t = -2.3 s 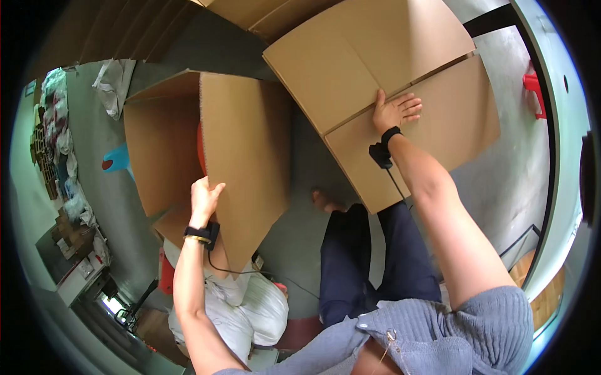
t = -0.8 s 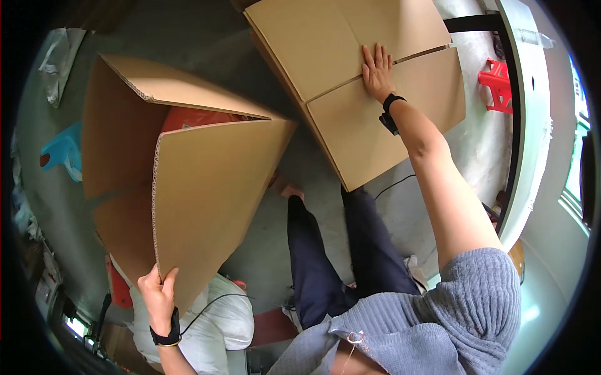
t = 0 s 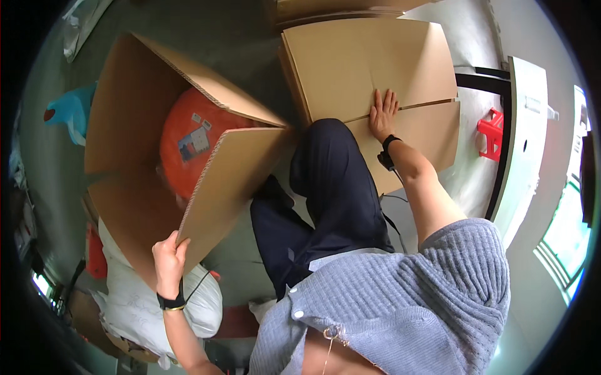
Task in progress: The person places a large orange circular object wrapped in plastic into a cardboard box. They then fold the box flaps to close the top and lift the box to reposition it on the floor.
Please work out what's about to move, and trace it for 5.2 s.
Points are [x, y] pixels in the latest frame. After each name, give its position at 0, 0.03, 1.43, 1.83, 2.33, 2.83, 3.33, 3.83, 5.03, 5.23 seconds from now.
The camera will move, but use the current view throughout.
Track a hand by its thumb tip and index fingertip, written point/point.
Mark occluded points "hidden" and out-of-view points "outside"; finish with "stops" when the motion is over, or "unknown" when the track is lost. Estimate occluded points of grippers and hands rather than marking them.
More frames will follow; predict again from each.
large cardboard box with tall flaps: [183, 155] [183, 154] [155, 195] [150, 214] [167, 194] [165, 208] [199, 151] [197, 155] [196, 145] [243, 126]
brown cardboard box: [371, 103] [372, 103] [300, 315] [300, 315] [300, 315] [300, 315] [382, 115] [381, 124] [351, 88] [350, 90]
orange disc wrapped in plastic: [202, 142] [202, 140] [165, 220] [162, 253] [170, 228] [185, 244] hidden hidden hidden hidden
left hand: [186, 239]/[182, 238] [189, 238]/[186, 236] [188, 268]/[183, 268] [183, 282]/[178, 283] [184, 264]/[179, 260] [100, 236]/[124, 191] [127, 198]/[120, 182] [108, 199]/[117, 192] [113, 204]/[82, 183] [210, 77]/[195, 11]
right hand: [373, 106]/[378, 89] [374, 106]/[379, 90] [174, 142]/[203, 104] [197, 215]/[247, 181] [160, 224]/[193, 201] [155, 230]/[157, 210] outside [362, 93]/[365, 55] [350, 73]/[355, 45] [345, 75]/[350, 48]

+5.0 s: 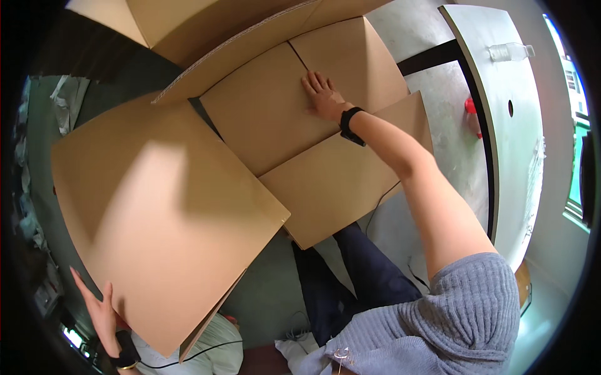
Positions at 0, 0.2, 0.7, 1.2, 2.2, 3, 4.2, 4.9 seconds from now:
large cardboard box with tall flaps: [169, 220] [178, 209] [178, 209] [178, 209] [174, 244] [225, 292] [210, 310] [220, 283]
brown cardboard box: [310, 127] [312, 128] [337, 132] [330, 140] [329, 143] [367, 148] [423, 293] hidden
left hand: [103, 280]/[78, 263] [127, 178]/[97, 125] [286, 179]/[272, 161] [175, 221]/[156, 172] [132, 316]/[128, 305] outside outside outside
right hand: [309, 108]/[304, 77] [306, 112]/[303, 81] [324, 141]/[322, 128] [323, 147]/[311, 122] [318, 150]/[302, 127] [312, 165]/[304, 136] [281, 291]/[345, 266] [433, 170]/[454, 156]

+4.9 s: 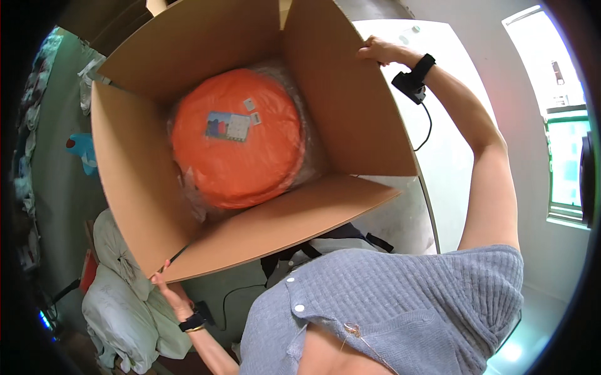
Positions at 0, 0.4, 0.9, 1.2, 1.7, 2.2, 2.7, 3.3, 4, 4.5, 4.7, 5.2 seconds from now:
large cardboard box with tall flaps: [249, 141] [211, 145] [189, 135] [193, 129] [192, 131] [184, 145] [182, 131] [159, 103] [192, 103] [188, 125] [190, 126] [208, 120]
orange disc wrapped in plastic: [238, 138] [238, 141] [243, 127] [271, 88] [273, 82] [262, 107] [235, 102] [235, 102] [235, 102] [230, 105] [231, 105] [236, 106]
left hand: [152, 277]/[158, 262] [152, 246]/[155, 240] [140, 218]/[140, 209] [159, 221]/[153, 217] [172, 226]/[161, 222] [172, 263]/[152, 236] [133, 243]/[137, 229] [78, 180]/[80, 174] [89, 91]/[91, 71] [80, 104]/[88, 88] [75, 104]/[84, 89] [62, 42]/[69, 39]
right hand: [354, 53]/[367, 58] [383, 77]/[390, 78] [394, 65]/[397, 70] [391, 50]/[402, 51] [407, 52]/[410, 53] [401, 42]/[413, 39] [329, 125]/[333, 131] [280, 280]/[303, 263] [88, 85]/[129, 74] [208, 185]/[211, 183] [214, 167]/[218, 168] [211, 150]/[208, 155]

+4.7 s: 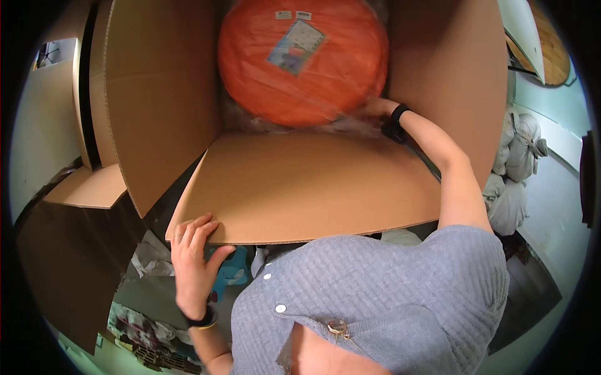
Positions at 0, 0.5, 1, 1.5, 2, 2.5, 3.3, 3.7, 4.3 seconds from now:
large cardboard box with tall flaps: [300, 108] [295, 91] [296, 85] [296, 83] [288, 88] [306, 104] [313, 92] [316, 92] [315, 81]
orange disc wrapped in plastic: [303, 59] [301, 57] [300, 56] [304, 56] [313, 40] [309, 53] [301, 46] [300, 44] [287, 35]
left hand: [235, 251]/[211, 228] [102, 275]/[99, 253] [163, 221]/[152, 200] [166, 218]/[154, 196] [165, 216]/[158, 197] [168, 215]/[166, 191] [174, 221]/[164, 190] [174, 220]/[165, 191] [174, 218]/[170, 190]
right hand: [362, 111]/[359, 110] [334, 105]/[328, 113] [358, 79]/[369, 78] [360, 68]/[370, 73] [378, 51]/[373, 62] [322, 123]/[319, 116] [311, 129]/[313, 124] [311, 122]/[310, 117] [318, 124]/[321, 117]

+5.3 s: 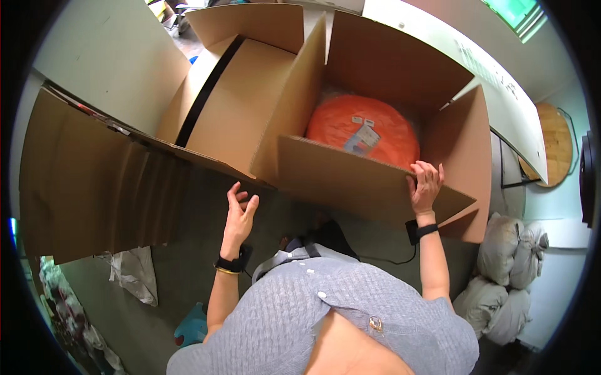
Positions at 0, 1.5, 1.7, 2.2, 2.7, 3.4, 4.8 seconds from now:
large cardboard box with tall flaps: [376, 136] [372, 138] [369, 145] [377, 137] [391, 151] [392, 145] [346, 167]
left hand: [255, 197]/[238, 183] [320, 221]/[325, 195] [326, 204]/[324, 179] [293, 186]/[300, 155] [338, 226]/[352, 197] [332, 230]/[350, 201] [239, 265]/[234, 263]
right hand: [406, 174]/[413, 163] [376, 143]/[393, 123] [364, 166]/[375, 151] [365, 165]/[376, 147] [388, 187]/[401, 175] [434, 225]/[446, 203] [363, 196]/[381, 176]

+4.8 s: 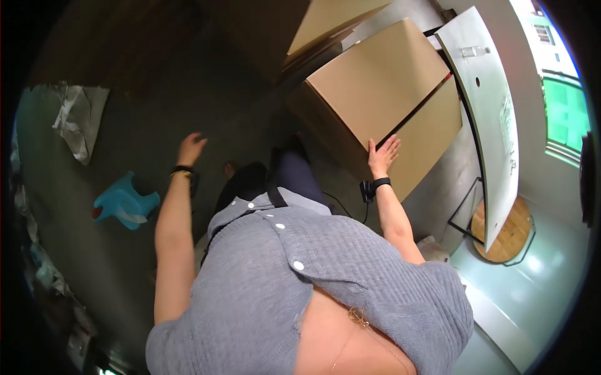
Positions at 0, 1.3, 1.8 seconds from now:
large cardboard box with tall flaps: [385, 108] [362, 80] hidden
left hand: [210, 140]/[204, 135] [130, 188]/[133, 188] [78, 157]/[80, 154]
right hand: [373, 141]/[399, 137] [287, 93]/[288, 88] [74, 81]/[75, 76]

